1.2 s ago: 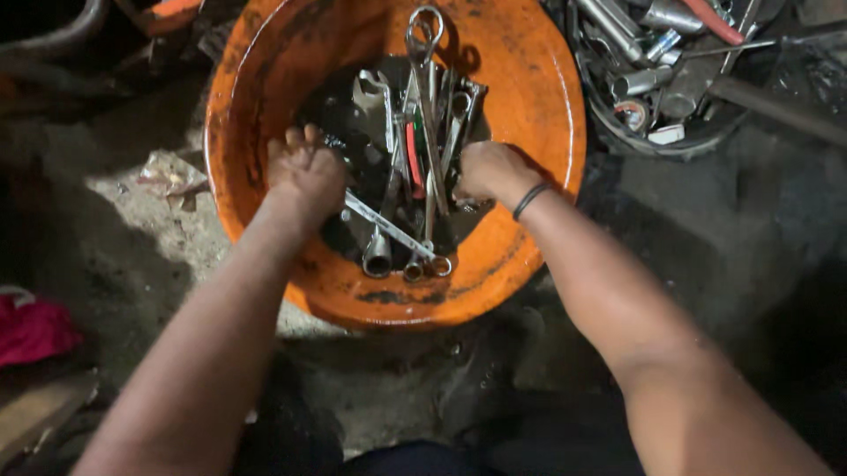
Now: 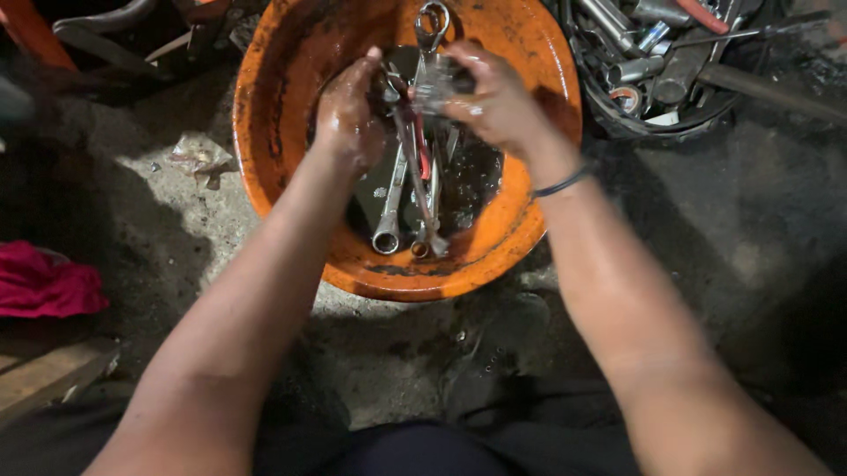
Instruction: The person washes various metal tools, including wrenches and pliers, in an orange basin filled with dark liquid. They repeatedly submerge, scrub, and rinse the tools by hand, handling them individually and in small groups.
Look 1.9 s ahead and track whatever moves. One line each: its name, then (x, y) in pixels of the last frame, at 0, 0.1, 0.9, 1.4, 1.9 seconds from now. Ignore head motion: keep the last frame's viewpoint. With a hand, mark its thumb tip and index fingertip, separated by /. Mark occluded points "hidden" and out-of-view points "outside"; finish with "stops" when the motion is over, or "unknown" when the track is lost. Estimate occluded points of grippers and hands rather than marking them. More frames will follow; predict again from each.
dirty gray scrubbing rag: (437, 85) (398, 74) (428, 55) (398, 70) (406, 74)
left hand: (374, 52)/(391, 64) (376, 55)/(392, 58) (376, 43)/(403, 53) (375, 17)/(396, 15) (383, 47)/(408, 24)
right hand: (440, 104)/(439, 70) (397, 96)/(401, 44) (416, 64)/(438, 30) (435, 67)/(401, 28) (421, 78)/(425, 54)

